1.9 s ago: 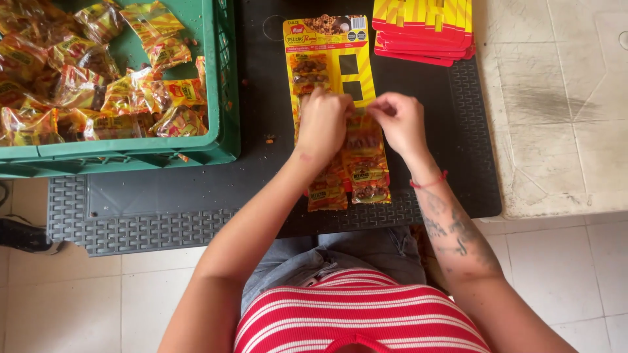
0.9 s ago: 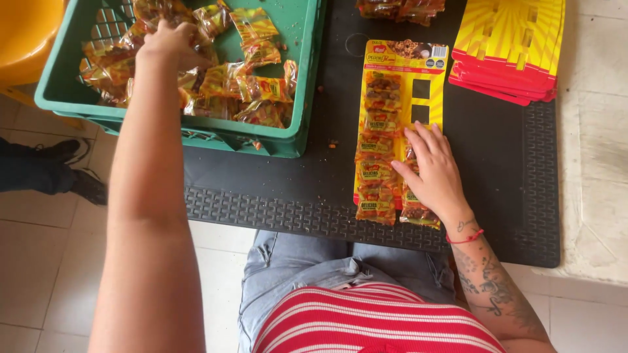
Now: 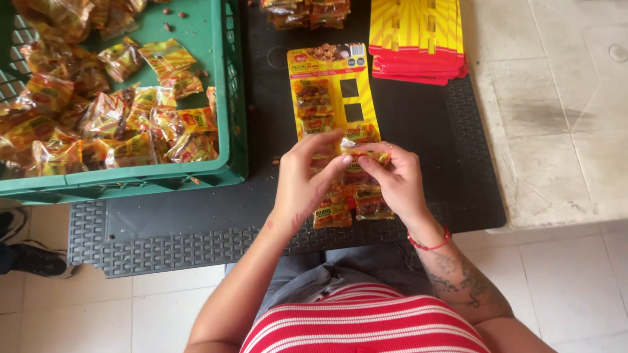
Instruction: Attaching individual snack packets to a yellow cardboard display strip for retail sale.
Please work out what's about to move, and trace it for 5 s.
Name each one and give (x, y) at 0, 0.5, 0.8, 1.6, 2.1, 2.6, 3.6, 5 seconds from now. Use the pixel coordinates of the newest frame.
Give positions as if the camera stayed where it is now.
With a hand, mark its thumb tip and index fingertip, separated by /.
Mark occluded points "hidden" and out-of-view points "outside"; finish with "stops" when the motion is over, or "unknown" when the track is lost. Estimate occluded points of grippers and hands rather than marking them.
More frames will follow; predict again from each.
yellow cardboard display strip: (337, 126) (337, 126) (337, 126) (337, 126) (337, 126) (337, 126) (335, 128) outside
orange snack packet: (361, 135) (361, 135) (361, 135) (361, 135) (361, 135) (361, 135) (361, 135) outside
orange snack packet: (361, 155) (359, 123) (352, 119) (351, 118) (351, 118) (351, 118) hidden outside
orange snack packet: hidden hidden hidden (63, 67) (339, 127) (355, 152) (346, 92) outside
left hand: (350, 157)/(344, 147) (341, 107)/(336, 110) (336, 102)/(333, 95) (50, 80)/(44, 67) (356, 172)/(362, 165) (363, 173)/(343, 153) (320, 67)/(296, 43) (308, 200)/(308, 190)
right hand: (356, 155)/(353, 151) (359, 107)/(365, 104) (347, 112)/(349, 106) (334, 152)/(335, 114) (359, 113)/(347, 109) (352, 129)/(355, 125) (333, 105)/(338, 84) outside

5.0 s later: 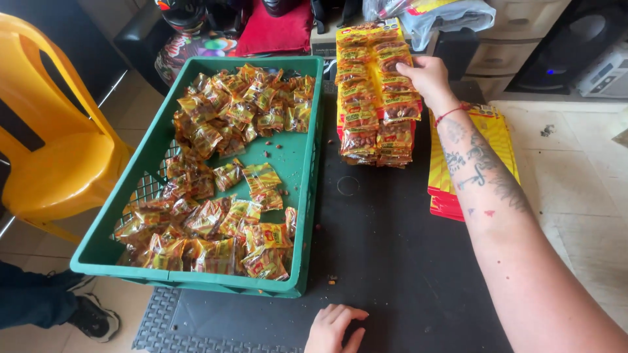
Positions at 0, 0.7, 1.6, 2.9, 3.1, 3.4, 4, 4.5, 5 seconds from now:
yellow cardboard display strip: (376, 78) (380, 110) stops
yellow cardboard display strip: (471, 152) (466, 240) (464, 242) (388, 291) (399, 274) (392, 269) stops
stack of yellow and red cards: (471, 164) (465, 257) (474, 265) (467, 171) (464, 194) stops
orange snack packet: (397, 85) (397, 102) (397, 102) hidden hidden hidden hidden hidden hidden
orange snack packet: (394, 69) (397, 85) (397, 85) hidden hidden hidden hidden hidden hidden
orange snack packet: (391, 54) (397, 69) hidden hidden hidden hidden hidden hidden hidden
orange snack packet: hidden hidden hidden hidden hidden hidden (245, 175) (322, 247) (389, 309)
left hand: (362, 330)/(363, 318) outside/(411, 324) outside/(459, 341) (363, 249)/(332, 213) (377, 238)/(355, 201) (335, 275)/(340, 257) (244, 175)/(227, 164) (326, 259)/(313, 252) (373, 311)/(373, 315)
right hand: (399, 65)/(411, 59) (434, 259)/(455, 238) (503, 202)/(502, 198) (461, 228)/(462, 197) (455, 243)/(473, 212) (419, 319)/(430, 265) (404, 319)/(416, 277) (402, 315)/(417, 264) (415, 310)/(412, 288)

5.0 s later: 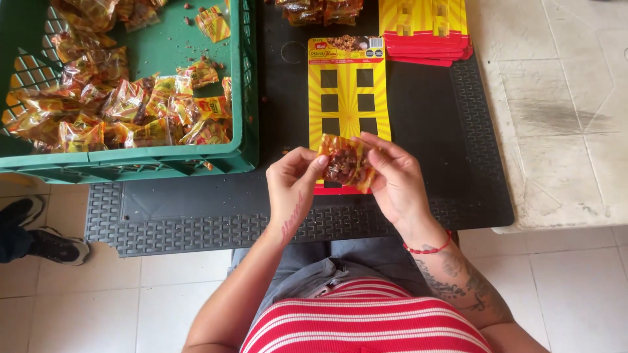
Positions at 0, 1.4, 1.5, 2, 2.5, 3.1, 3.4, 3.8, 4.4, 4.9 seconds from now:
orange snack packet: (345, 163) (322, 189) stops
orange snack packet: hidden hidden hidden hidden (166, 42) (336, 148) (335, 147) (340, 160) (346, 163) (333, 187)
left hand: (328, 158)/(328, 162) (316, 171)/(311, 159) (289, 142)/(283, 137) (121, 67)/(101, 66) (166, 45)/(160, 53) (315, 132)/(321, 146) (335, 151)/(332, 149) (331, 163)/(318, 166) (347, 171)/(336, 159) (327, 168)/(327, 168)
right hand: (368, 153)/(366, 135) (322, 195)/(319, 171) (318, 201)/(316, 171) (314, 211)/(318, 176) (324, 203)/(326, 180) (351, 148)/(352, 142) (357, 158)/(356, 149) (359, 150)/(363, 146) (348, 162)/(357, 137) (349, 169)/(355, 150)

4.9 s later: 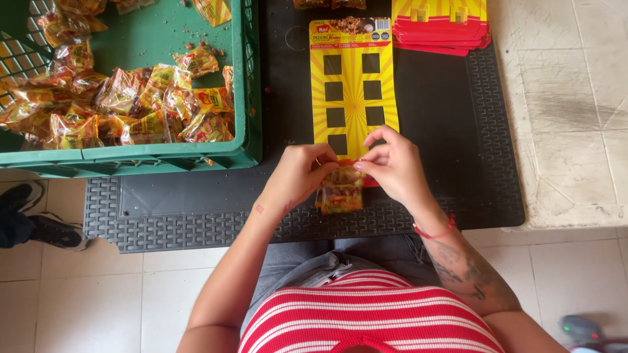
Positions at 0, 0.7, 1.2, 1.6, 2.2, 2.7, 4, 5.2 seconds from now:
orange snack packet: (342, 186) (327, 162) stops
orange snack packet: hidden hidden (16, 106) (64, 10) (342, 138) (336, 173) (307, 133) (307, 133)
orange snack packet: hidden hidden hidden hidden hidden hidden (71, 75) (353, 120)
left hand: (335, 165)/(335, 165) (250, 105)/(247, 101) (109, 95)/(55, 81) (81, 7)/(72, 41) (313, 150)/(318, 125) (342, 147)/(348, 131) (112, 93)/(71, 62) (344, 150)/(322, 107)
right hand: (358, 165)/(365, 146) (310, 179)/(317, 138) (313, 182)/(316, 136) (316, 177)/(323, 132) (360, 129)/(357, 122) (349, 154)/(353, 141) (314, 144)/(305, 124) (368, 103)/(374, 96)

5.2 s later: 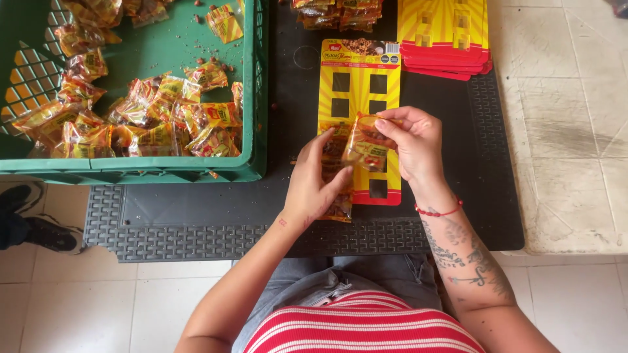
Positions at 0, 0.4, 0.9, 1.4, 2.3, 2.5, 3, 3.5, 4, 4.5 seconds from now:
orange snack packet: (367, 143) (343, 142) (337, 117) (335, 135) stops
orange snack packet: hidden hidden hidden hidden (321, 90) (371, 142) (373, 130) (336, 104) (330, 105) (338, 105)
left hand: (352, 167)/(332, 125) (339, 141)/(343, 138) (328, 99)/(322, 88) (287, 80)/(288, 75) (308, 116)/(321, 102) (358, 172)/(371, 157) (364, 241)/(364, 204) (361, 242)/(361, 207) (367, 244)/(363, 204) (200, 43)/(191, 28)
right hand: (376, 122)/(382, 115) (368, 147)/(381, 130) (350, 100)/(348, 97) (321, 137)/(326, 99) (380, 117)/(350, 115) (375, 120)/(372, 113) (365, 102)/(372, 97) (321, 89)/(326, 85) (297, 138)/(308, 95) (372, 135)/(386, 109)

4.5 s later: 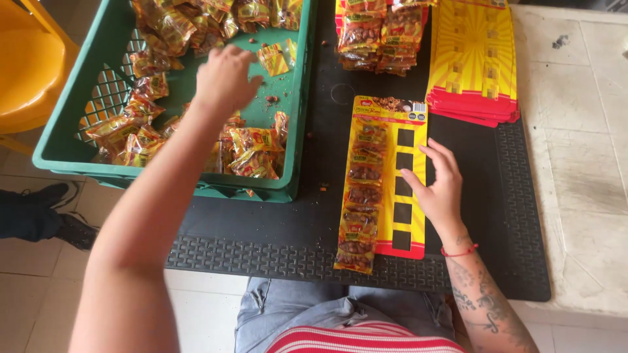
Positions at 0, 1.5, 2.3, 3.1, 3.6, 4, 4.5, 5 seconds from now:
orange snack packet: hidden (411, 213) (405, 248) (400, 257) stops
orange snack packet: hidden hidden hidden (133, 131) (328, 170) (403, 234) (403, 252) (404, 222)
left hand: (258, 76)/(251, 62) (399, 200)/(402, 202) (390, 231)/(385, 223) (153, 127)/(117, 109) (306, 178)/(316, 176) (402, 253)/(383, 219) (408, 237)/(413, 217) (394, 197)/(413, 181)
right hand: (404, 170)/(419, 148) (417, 219)/(427, 201) (415, 224)/(423, 215) (382, 272)/(390, 218) (427, 241)/(398, 225) (419, 218)/(423, 215) (408, 244)/(408, 241) (421, 207)/(420, 208)

